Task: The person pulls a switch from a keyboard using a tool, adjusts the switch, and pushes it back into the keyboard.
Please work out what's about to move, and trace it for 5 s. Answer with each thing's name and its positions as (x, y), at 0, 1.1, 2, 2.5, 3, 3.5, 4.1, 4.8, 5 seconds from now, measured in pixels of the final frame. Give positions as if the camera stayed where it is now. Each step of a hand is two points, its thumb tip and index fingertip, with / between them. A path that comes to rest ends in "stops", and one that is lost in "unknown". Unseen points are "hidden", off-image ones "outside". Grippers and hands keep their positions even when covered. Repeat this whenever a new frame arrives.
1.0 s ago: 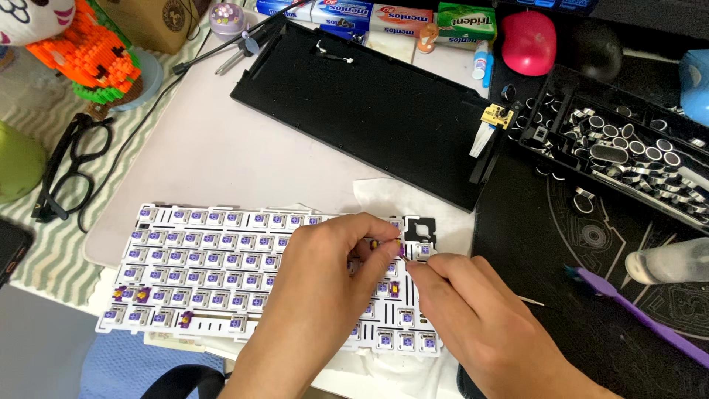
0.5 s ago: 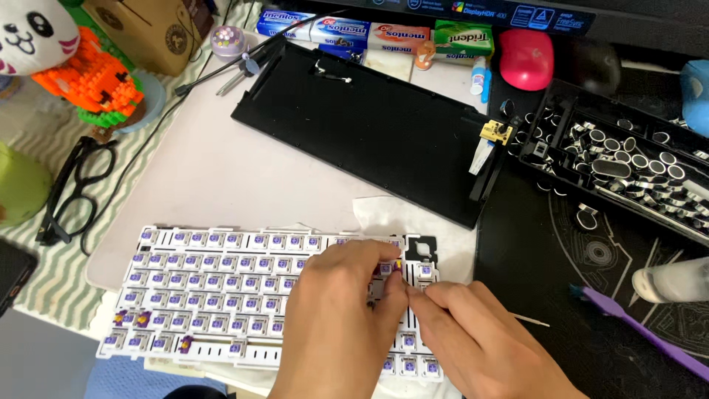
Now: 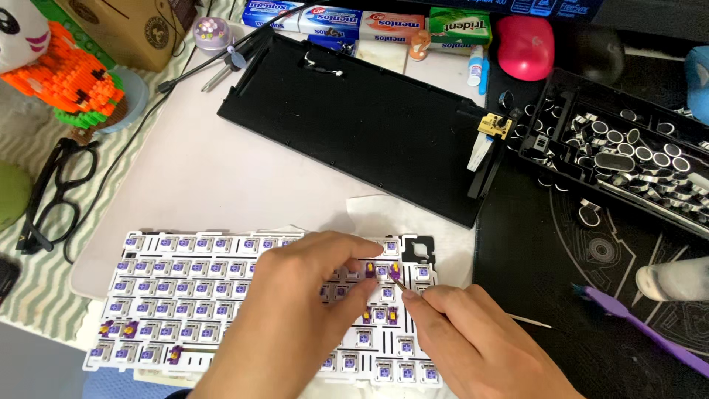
metal tweezers: (403, 288) (402, 287) (426, 283) (420, 289) (418, 288) (434, 290) (439, 263) stops
left hand: (375, 287)/(384, 251) (360, 284)/(359, 291) (361, 270)/(393, 245) (365, 270)/(388, 265) (368, 271)/(389, 268) (365, 273)/(384, 267) (364, 276)/(373, 263) (368, 276)/(380, 265) (363, 280)/(382, 279)
right hand: (425, 334)/(407, 294) (424, 335)/(403, 286) (434, 283)/(427, 285) (431, 295)/(421, 293) (431, 290)/(420, 286) (430, 289)/(420, 287) (439, 271)/(428, 268) stops

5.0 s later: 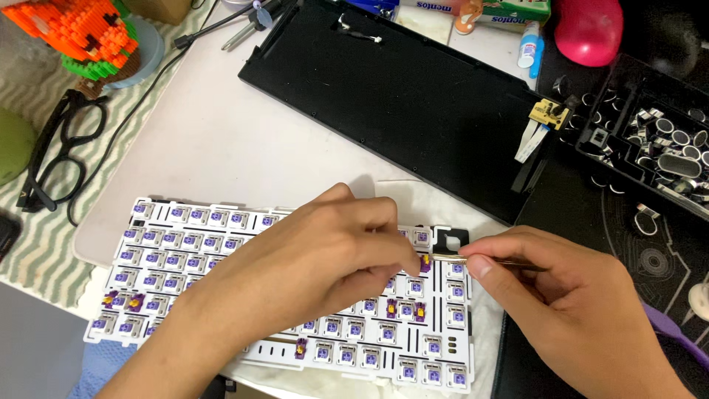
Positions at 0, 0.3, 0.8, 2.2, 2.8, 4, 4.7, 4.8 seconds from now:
metal tweezers: (474, 260) (474, 259) (471, 264) (466, 268) (465, 278) (465, 267) stops
purple and yellow stabilizer switch: (425, 263) (426, 262) (425, 264) (423, 262) (424, 263) (424, 258) (425, 252) (425, 247)
left hand: (392, 274)/(414, 275) (386, 283)/(420, 279) (387, 273)/(411, 279) (356, 290)/(408, 274) (357, 280)/(414, 275) (401, 282)/(421, 270) (405, 275)/(415, 270) (408, 262)/(415, 262)
right hand: (474, 267)/(460, 264) (472, 265)/(459, 264) (473, 270)/(459, 268) (477, 273)/(460, 269) (475, 282)/(458, 280) (477, 267)/(457, 270) stops

